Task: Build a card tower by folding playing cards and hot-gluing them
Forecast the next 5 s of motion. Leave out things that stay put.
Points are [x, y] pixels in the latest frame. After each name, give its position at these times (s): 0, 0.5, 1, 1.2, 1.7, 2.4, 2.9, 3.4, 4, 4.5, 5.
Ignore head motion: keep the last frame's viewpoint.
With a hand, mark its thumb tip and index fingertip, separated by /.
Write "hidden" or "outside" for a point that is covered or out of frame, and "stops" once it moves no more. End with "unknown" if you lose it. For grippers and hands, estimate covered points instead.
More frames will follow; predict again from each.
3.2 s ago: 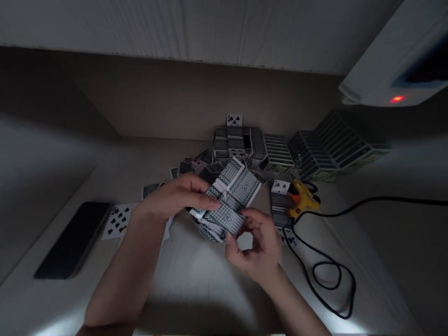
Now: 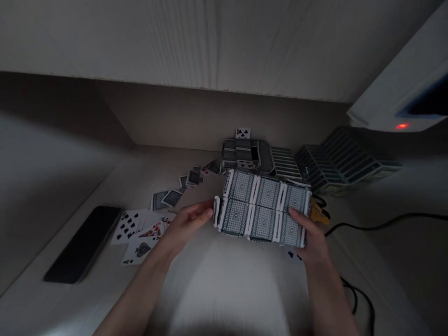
open box made of folded playing cards: [263, 207] [264, 213] [262, 214] [261, 214] [263, 216] [261, 208] [252, 209] [241, 204] [240, 205] [245, 206] [238, 205]
yellow hot glue gun: [317, 213] [317, 213] [317, 213] [317, 213] [317, 213] [317, 213] [317, 213] [308, 207] [312, 211] stops
left hand: [214, 209]/[221, 202] [216, 218]/[221, 208] [218, 218]/[225, 218] [217, 218]/[224, 222] [215, 226]/[225, 215] [219, 212]/[217, 208] [216, 219]/[220, 202] [212, 212]/[216, 206] [210, 212]/[216, 206] [215, 225]/[220, 203] [224, 242]/[210, 195]
right hand: [287, 208]/[285, 201] [286, 212]/[287, 202] [281, 210]/[285, 198] [278, 211]/[284, 197] [277, 215]/[286, 197] [277, 207]/[283, 195] [274, 210]/[273, 198] [304, 205]/[309, 210] [301, 215]/[309, 232] [280, 202]/[272, 199] [268, 217]/[289, 203]

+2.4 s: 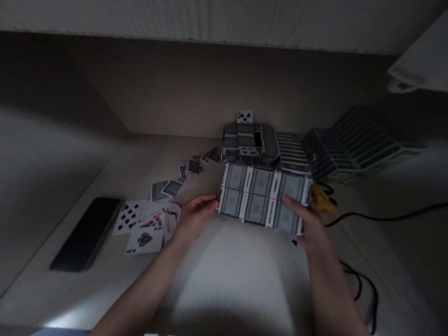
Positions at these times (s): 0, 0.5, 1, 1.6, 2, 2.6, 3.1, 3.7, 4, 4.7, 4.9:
open box made of folded playing cards: [265, 197] [255, 198] [243, 193] [242, 194] [247, 195] [240, 194] [226, 199] [225, 190] [230, 184] stops
left hand: [220, 202]/[217, 198] [216, 209]/[221, 191] [212, 202]/[216, 195] [211, 202]/[217, 195] [216, 215]/[221, 192] [225, 232]/[210, 184] [225, 232]/[198, 182] [232, 218]/[234, 224] [238, 199]/[234, 214] [245, 195]/[241, 211] [245, 195]/[241, 211]
right hand: [282, 196]/[288, 183] [278, 198]/[277, 186] [310, 193]/[315, 198] [306, 203]/[314, 220] [285, 191]/[275, 187] [272, 206]/[295, 191] [232, 251]/[228, 228] [243, 232]/[234, 211] [245, 229]/[246, 203] [243, 228]/[247, 200] [245, 226]/[248, 199]

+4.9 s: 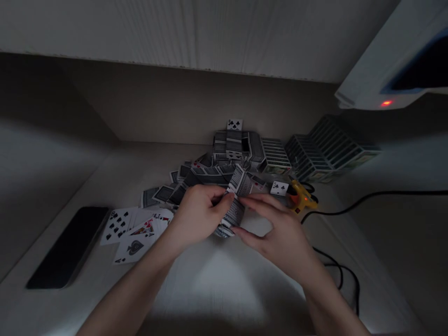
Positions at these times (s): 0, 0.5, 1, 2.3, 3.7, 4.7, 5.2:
left hand: [234, 196]/[231, 211] [235, 196]/[235, 210] [231, 191]/[230, 203] [225, 188]/[221, 202] [224, 185]/[219, 202] [221, 182]/[220, 196] [222, 183]/[217, 200]
right hand: [235, 225]/[237, 200] [235, 223]/[239, 202] [233, 218]/[233, 196] [230, 215]/[228, 191] [231, 216]/[228, 191] [230, 211]/[230, 188] [230, 212]/[229, 187]

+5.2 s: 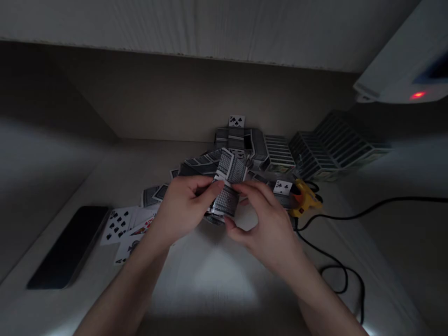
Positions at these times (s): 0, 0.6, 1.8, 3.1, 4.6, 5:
open box made of folded playing cards: [219, 177] [219, 177] [222, 182] [223, 184] [234, 192] [232, 188]
left hand: [225, 184]/[219, 201] [224, 184]/[221, 199] [230, 186]/[224, 205] [220, 178]/[217, 186] [234, 188]/[233, 199] [239, 198]/[238, 217]
right hand: [233, 214]/[231, 187] [232, 214]/[231, 190] [234, 215]/[231, 199] [230, 208]/[233, 193] [240, 219]/[243, 209] [244, 224]/[244, 216]

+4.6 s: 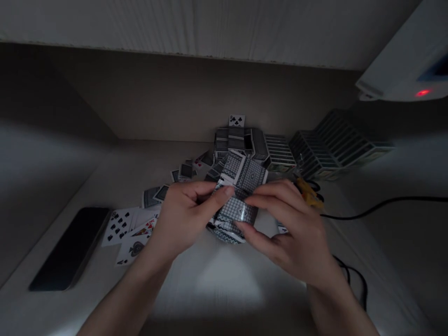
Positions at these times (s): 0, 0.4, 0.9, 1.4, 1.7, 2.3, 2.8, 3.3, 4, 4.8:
open box made of folded playing cards: [235, 192] [233, 189] [228, 185] [231, 184] [238, 192] [232, 182] [231, 186] [230, 186] [228, 174] [227, 176]
left hand: [235, 189]/[234, 200] [240, 198]/[239, 217] [244, 205]/[245, 223] [245, 207]/[240, 223] [238, 196]/[241, 197] [232, 190]/[233, 187] [232, 187]/[233, 184] [232, 195]/[234, 189] [229, 197]/[229, 191] [224, 187]/[224, 184]
right hand: [241, 220]/[244, 210] [246, 224]/[246, 217] [250, 226]/[247, 224] [252, 219]/[248, 215] [247, 214]/[252, 200] [243, 209]/[245, 191] [245, 202]/[248, 189] [238, 212]/[241, 197] [235, 209]/[232, 194] [233, 207]/[240, 187]

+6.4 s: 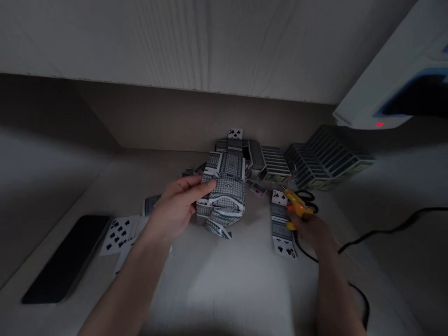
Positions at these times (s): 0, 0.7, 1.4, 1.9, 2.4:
left hand: [222, 182]/[217, 183] [231, 194]/[231, 194] [202, 172]/[203, 173] [208, 170]/[207, 172] [207, 173]/[206, 174]
right hand: [290, 211]/[297, 223] [238, 208]/[236, 191] [228, 231]/[242, 210] [234, 225]/[237, 222] [233, 222]/[242, 221]

